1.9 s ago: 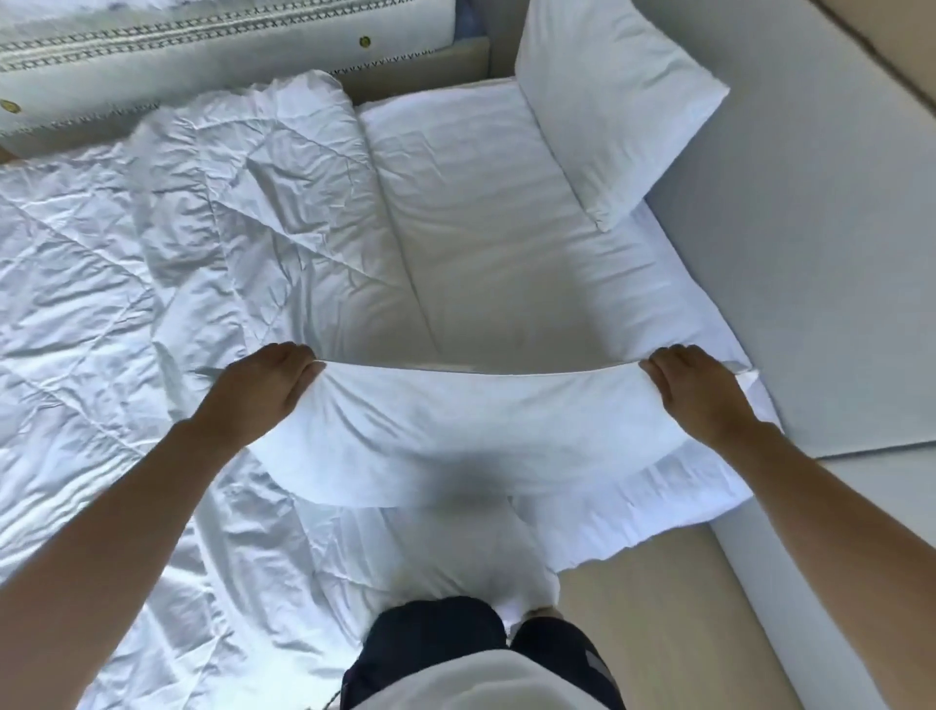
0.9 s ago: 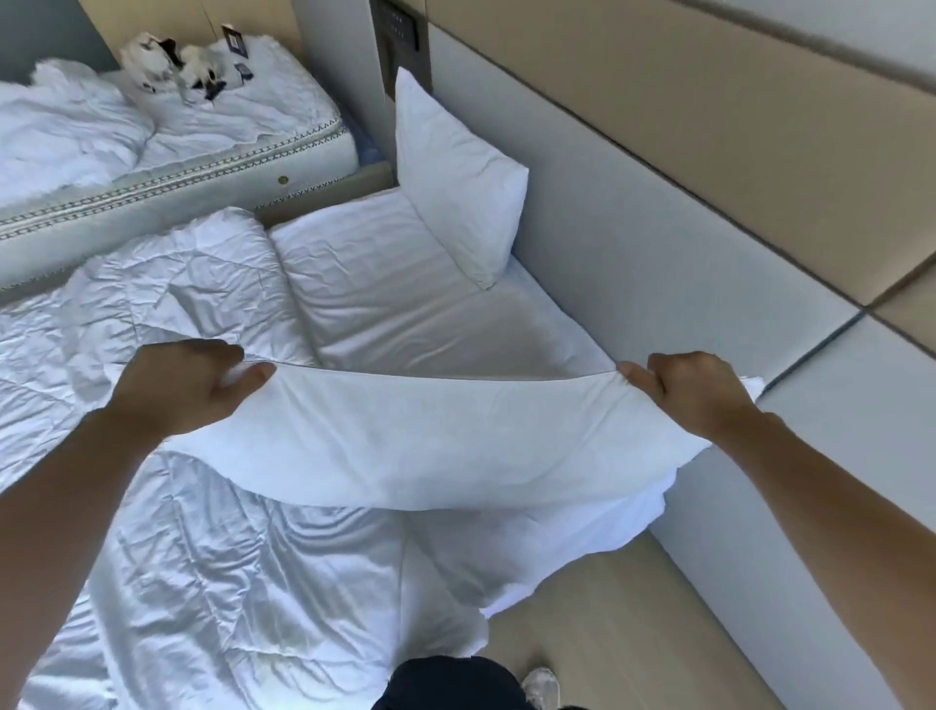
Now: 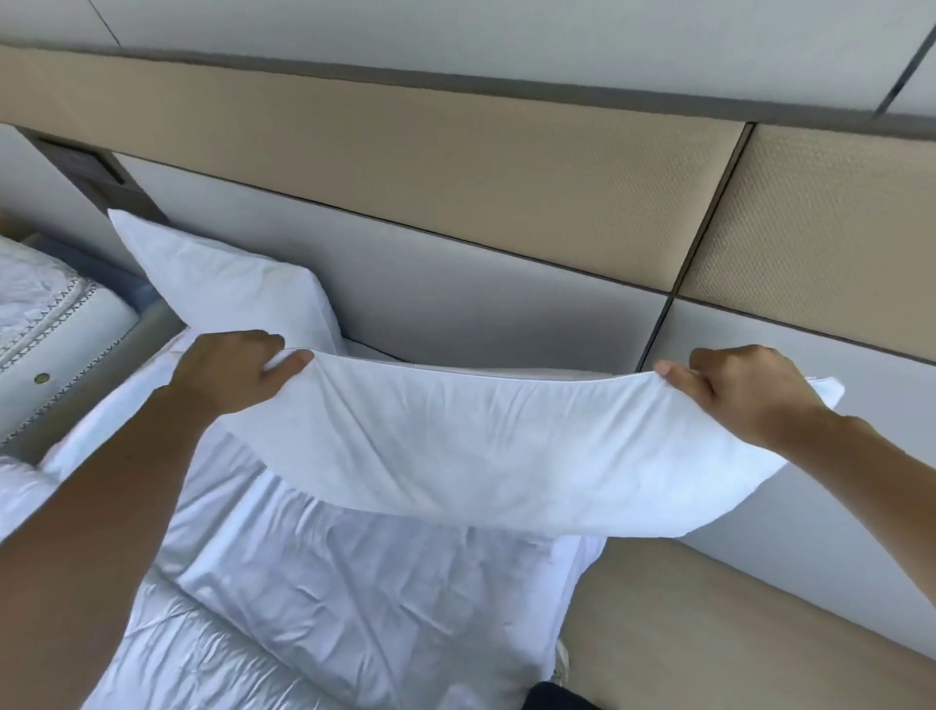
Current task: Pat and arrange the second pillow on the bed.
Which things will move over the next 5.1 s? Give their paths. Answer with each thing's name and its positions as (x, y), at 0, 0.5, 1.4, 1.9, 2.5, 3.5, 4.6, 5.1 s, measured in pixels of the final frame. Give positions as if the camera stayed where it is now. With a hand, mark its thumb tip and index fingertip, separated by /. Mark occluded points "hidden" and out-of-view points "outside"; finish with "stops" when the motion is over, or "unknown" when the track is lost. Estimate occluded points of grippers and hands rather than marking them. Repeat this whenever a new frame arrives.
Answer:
white pillow: (497, 444) (465, 357) (456, 350) (440, 356) (407, 356) (406, 344) (427, 351) (462, 366)
left hand: (302, 351)/(254, 369) (342, 277)/(327, 280) (343, 267)/(335, 271) (342, 269)/(335, 272) (334, 407)/(344, 403) (338, 395)/(345, 397) (384, 387)/(366, 388) (461, 426)/(439, 426)
right hand: (666, 369)/(725, 393) (557, 342)/(599, 363) (588, 331)/(604, 339) (491, 330)/(503, 317) (312, 274)/(323, 275) (321, 259)/(321, 252) (361, 342)/(337, 324) (415, 361)/(390, 337)

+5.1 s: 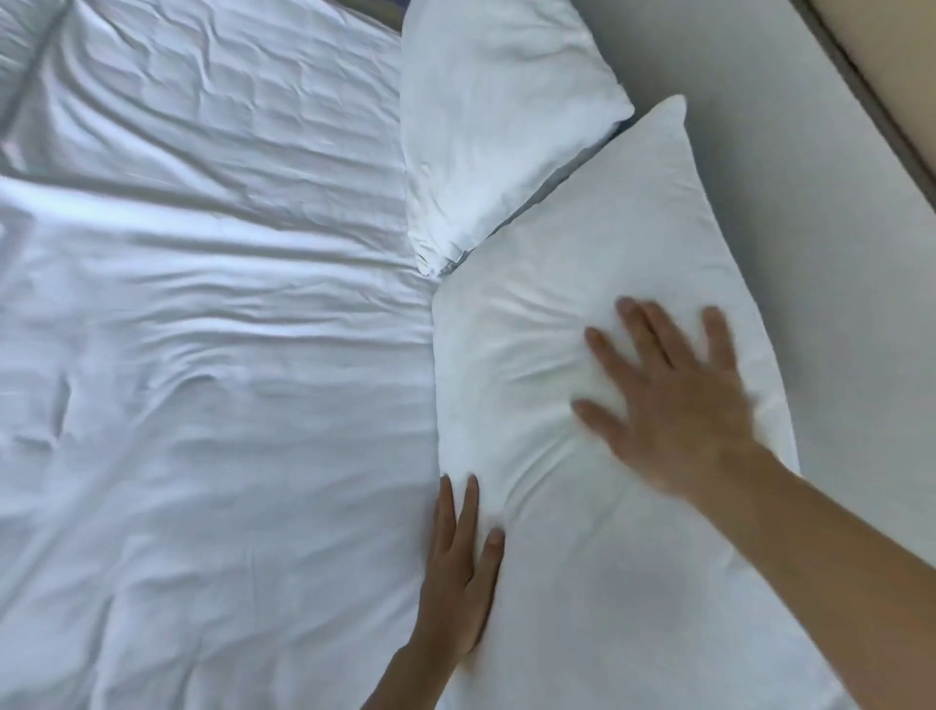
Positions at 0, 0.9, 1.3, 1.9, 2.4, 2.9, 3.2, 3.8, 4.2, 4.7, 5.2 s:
white pillow: (622, 490) (590, 517) (595, 525) (614, 550) (574, 548) (573, 546) (574, 555) (562, 513) (556, 508) (584, 515) (619, 569)
left hand: (497, 533)/(469, 478) outside outside outside outside (684, 306)/(749, 341) (713, 275)/(704, 282) (671, 175)/(687, 227) (670, 119)/(677, 172) (682, 165)/(670, 131) outside
right hand: (583, 392)/(598, 318) outside outside outside outside outside outside outside outside outside outside

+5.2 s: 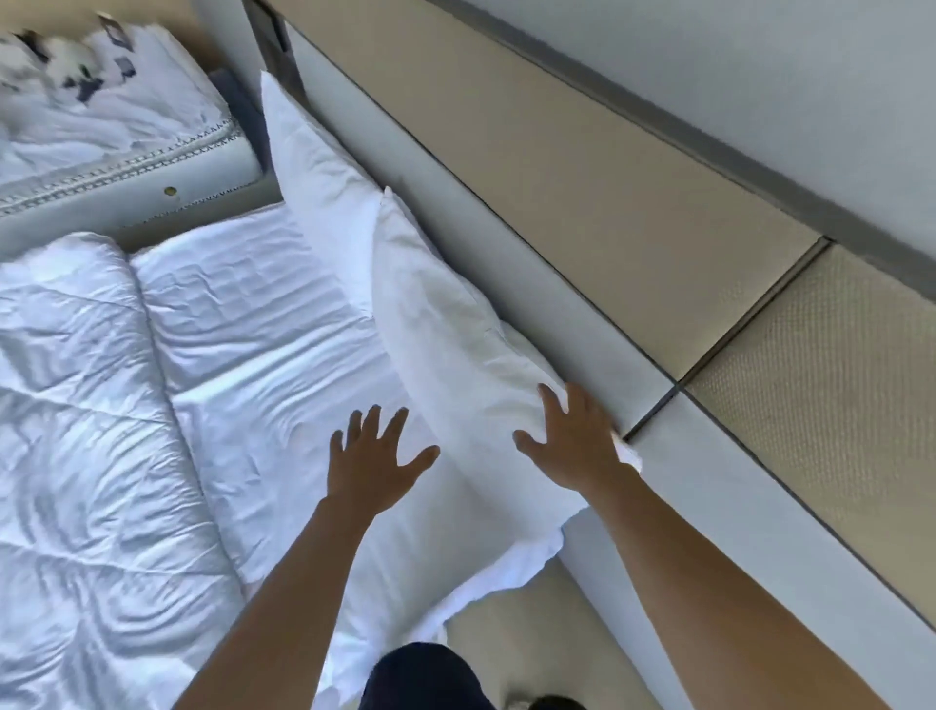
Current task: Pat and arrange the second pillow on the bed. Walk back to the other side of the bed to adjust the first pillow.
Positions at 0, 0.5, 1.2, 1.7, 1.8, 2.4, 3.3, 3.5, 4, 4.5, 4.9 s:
left hand: (433, 447)/(400, 411) outside outside unknown
right hand: (518, 430)/(546, 384) (477, 673)/(472, 593) outside unknown

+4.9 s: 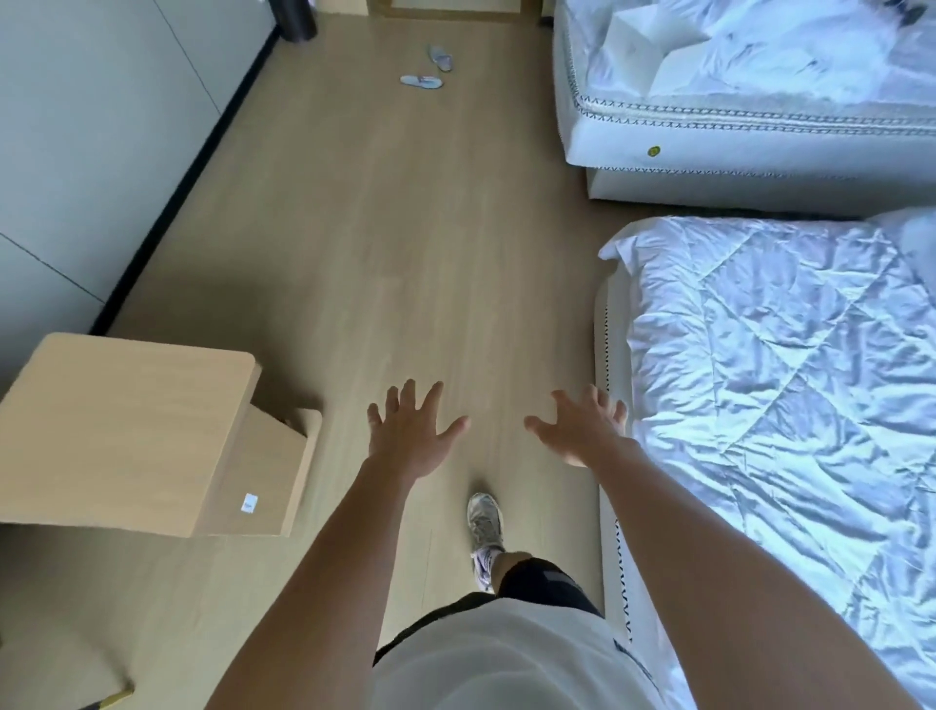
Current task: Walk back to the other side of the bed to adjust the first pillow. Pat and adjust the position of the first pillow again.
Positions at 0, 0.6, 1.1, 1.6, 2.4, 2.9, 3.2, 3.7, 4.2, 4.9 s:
left hand: (464, 416)/(435, 383) (473, 221)/(455, 206) (487, 110)/(478, 103) (581, 60)/(577, 54) (763, 19)/(765, 25) (869, 25)/(877, 30) outside outside outside outside
right hand: (528, 418)/(556, 400) (528, 227)/(555, 231) (526, 122)/(552, 138) (613, 80)/(632, 102) (782, 41)/(792, 70) (885, 37)/(890, 70) outside outside outside outside

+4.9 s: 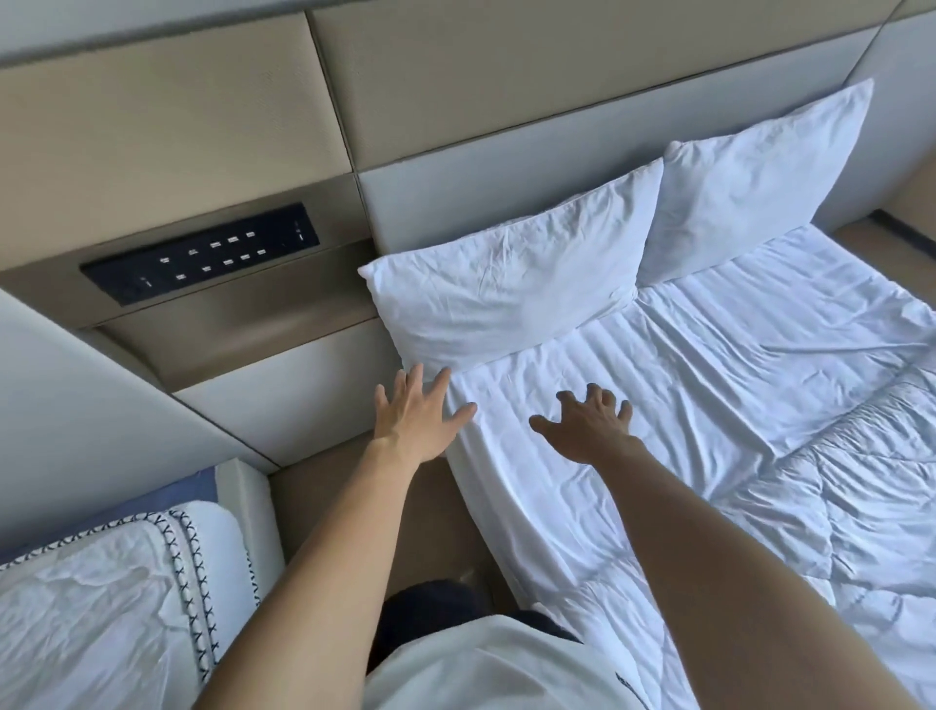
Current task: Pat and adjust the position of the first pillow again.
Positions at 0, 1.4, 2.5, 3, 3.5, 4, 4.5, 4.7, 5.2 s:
white pillow: (519, 275) (515, 291) (511, 276) (507, 297) (551, 277) (536, 265) (523, 255) (519, 273) (502, 285)
left hand: (471, 402)/(444, 365) (435, 273)/(433, 270) (370, 262)/(377, 261) (545, 221)/(540, 221) (594, 212)/(576, 205) (651, 289)/(668, 276) (617, 245)/(634, 227) (601, 295)/(621, 286) (512, 287)/(534, 273)
right hand: (533, 417)/(563, 402) (620, 200)/(611, 196) (646, 167)/(639, 167) (580, 209)/(563, 211) (659, 201)/(675, 198) (611, 272)/(629, 275) (610, 291)/(623, 298) (579, 277)/(593, 282) (516, 309)/(533, 316)

